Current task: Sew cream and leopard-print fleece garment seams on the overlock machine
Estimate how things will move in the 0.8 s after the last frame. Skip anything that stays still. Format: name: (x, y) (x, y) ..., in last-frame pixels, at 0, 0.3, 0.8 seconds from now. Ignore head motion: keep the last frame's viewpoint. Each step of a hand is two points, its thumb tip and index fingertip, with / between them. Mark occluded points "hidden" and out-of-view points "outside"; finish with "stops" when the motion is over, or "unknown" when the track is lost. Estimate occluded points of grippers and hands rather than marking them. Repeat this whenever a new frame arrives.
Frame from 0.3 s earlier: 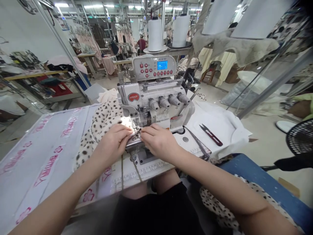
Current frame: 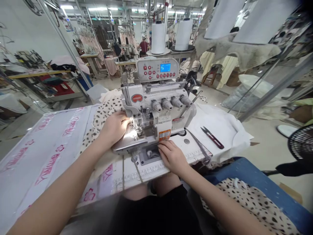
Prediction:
leopard-print fleece piece: (102, 117) (97, 116) (83, 210)
left hand: (128, 121)/(130, 125) (119, 116)/(122, 119) outside
right hand: (161, 149)/(156, 146) (161, 149)/(157, 150) (120, 181)/(119, 167)

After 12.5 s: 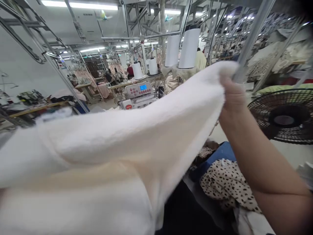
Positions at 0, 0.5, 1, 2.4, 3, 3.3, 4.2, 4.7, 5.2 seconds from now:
cream fleece garment: hidden (120, 188) (122, 173) (131, 160) (131, 161) (131, 158) (127, 162) (128, 160) (113, 163)

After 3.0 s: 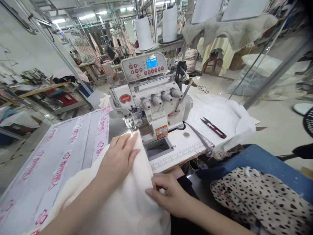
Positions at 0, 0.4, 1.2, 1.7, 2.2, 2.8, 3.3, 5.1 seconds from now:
cream fleece garment: (125, 196) (124, 192) (120, 191) (123, 180) (96, 194) (104, 187) (104, 183) (97, 212)
left hand: (137, 149)/(137, 134) (135, 147)/(134, 135) (119, 115)/(123, 115) (103, 162)/(82, 156) (44, 151)/(52, 142) (124, 216)/(128, 203) (115, 198)/(115, 185) outside
right hand: (147, 191)/(160, 196) (145, 201)/(163, 197) (138, 160)/(157, 162) (146, 188)/(145, 181) (125, 211)/(127, 206) (148, 208)/(149, 169) unknown

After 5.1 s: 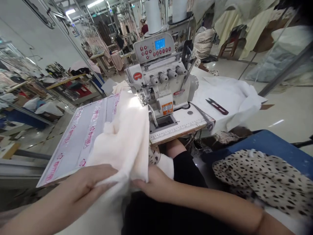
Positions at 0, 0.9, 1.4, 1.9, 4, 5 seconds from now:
cream fleece garment: (121, 147) (131, 144) (130, 144) (127, 142) (114, 118) (123, 117)
left hand: (116, 187)/(121, 182) (141, 184)/(149, 175) (147, 183)/(151, 181) (136, 172)/(141, 169) (109, 85)/(95, 89) (125, 137)/(122, 130)
right hand: (131, 187)/(123, 172) (155, 184)/(157, 192) (160, 192)/(157, 198) (163, 177)/(155, 180) (159, 135)/(154, 139) (142, 136)/(147, 134)

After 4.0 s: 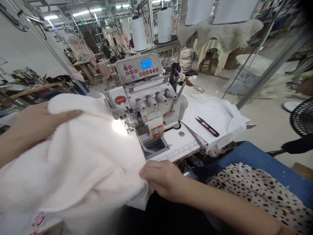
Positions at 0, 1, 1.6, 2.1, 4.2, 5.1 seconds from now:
cream fleece garment: (86, 160) (102, 152) (99, 157) (109, 151) (110, 157) (105, 148)
left hand: (83, 111)/(65, 114) (104, 179)/(99, 175) (99, 173)/(99, 170) (121, 159)/(123, 152) (124, 214)/(129, 209) (128, 171)/(138, 162)
right hand: (150, 177)/(143, 184) (128, 177)/(134, 171) (117, 189)/(114, 189) (133, 181)/(139, 186) (142, 186)/(137, 190) (136, 160)/(132, 162)

